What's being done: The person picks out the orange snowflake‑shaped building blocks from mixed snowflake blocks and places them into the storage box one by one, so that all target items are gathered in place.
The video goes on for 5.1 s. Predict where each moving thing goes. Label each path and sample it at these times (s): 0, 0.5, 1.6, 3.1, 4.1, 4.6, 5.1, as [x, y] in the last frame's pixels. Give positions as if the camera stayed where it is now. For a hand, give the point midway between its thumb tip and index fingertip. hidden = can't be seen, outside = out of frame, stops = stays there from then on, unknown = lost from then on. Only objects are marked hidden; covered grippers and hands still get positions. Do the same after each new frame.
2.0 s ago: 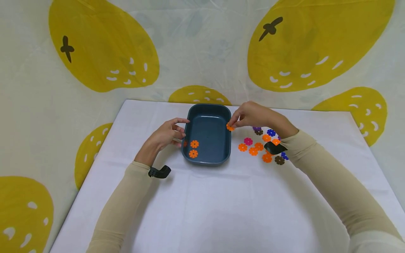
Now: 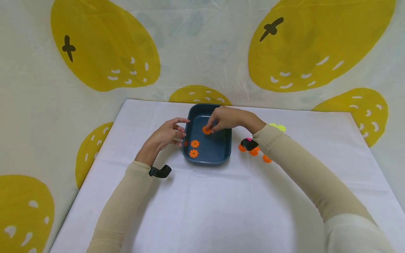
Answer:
orange snowflake block: [207, 130] [202, 132] [197, 133] stops
right hand: [213, 132] [209, 135] [206, 135] [238, 129] [255, 138] [260, 143] [263, 146]

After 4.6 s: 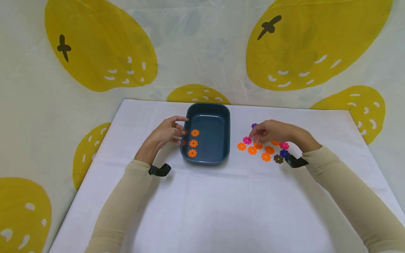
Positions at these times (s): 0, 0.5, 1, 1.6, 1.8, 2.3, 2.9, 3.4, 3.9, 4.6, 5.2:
orange snowflake block: [258, 145] [258, 145] [258, 145] [258, 144] [258, 144] [259, 144] [259, 145] [254, 141] [248, 133] [235, 125] [224, 122]
right hand: [259, 142] [261, 145] [262, 147] [263, 145] [264, 145] [264, 145] [264, 148] [260, 141] [254, 136] [241, 130] [230, 126]

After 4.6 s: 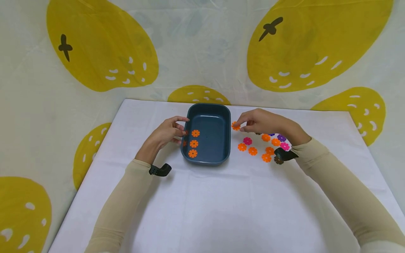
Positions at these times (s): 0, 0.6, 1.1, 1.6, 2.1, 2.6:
orange snowflake block: [236, 126] [225, 123] [217, 122] [210, 122] [205, 123] [201, 123]
right hand: [242, 130] [231, 127] [222, 126] [216, 125] [210, 125] [207, 125]

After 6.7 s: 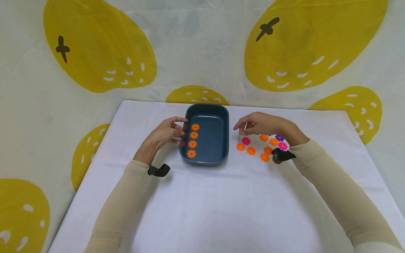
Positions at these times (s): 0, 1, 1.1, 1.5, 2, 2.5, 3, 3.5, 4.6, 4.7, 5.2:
orange snowflake block: [251, 150] [251, 150] [251, 150] [251, 150] [252, 150] [252, 151] [253, 152] [249, 150] [236, 140] [236, 139] [232, 135]
right hand: [243, 133] [255, 146] [256, 148] [255, 152] [257, 151] [259, 153] [258, 153] [255, 149] [242, 140] [241, 139] [236, 134]

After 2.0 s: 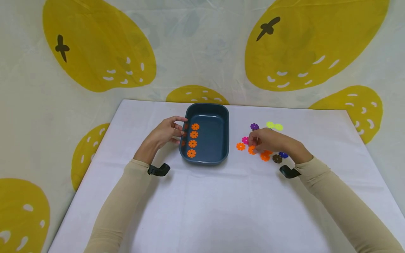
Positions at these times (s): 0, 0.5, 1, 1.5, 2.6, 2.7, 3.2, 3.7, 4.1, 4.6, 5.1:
orange snowflake block: [252, 150] [252, 150] [253, 151] [249, 150] [237, 140] [236, 139] [232, 135] [222, 128] [215, 125] [209, 121] [202, 118]
right hand: [258, 150] [259, 152] [258, 153] [256, 149] [242, 140] [241, 138] [236, 134] [227, 128] [221, 125] [214, 121] [209, 119]

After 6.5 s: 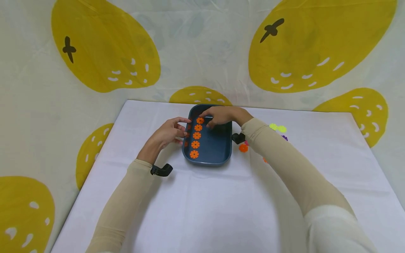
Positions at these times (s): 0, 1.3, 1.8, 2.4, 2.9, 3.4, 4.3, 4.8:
right hand: [207, 122] [241, 130] [257, 137] [270, 146] [276, 152] stops

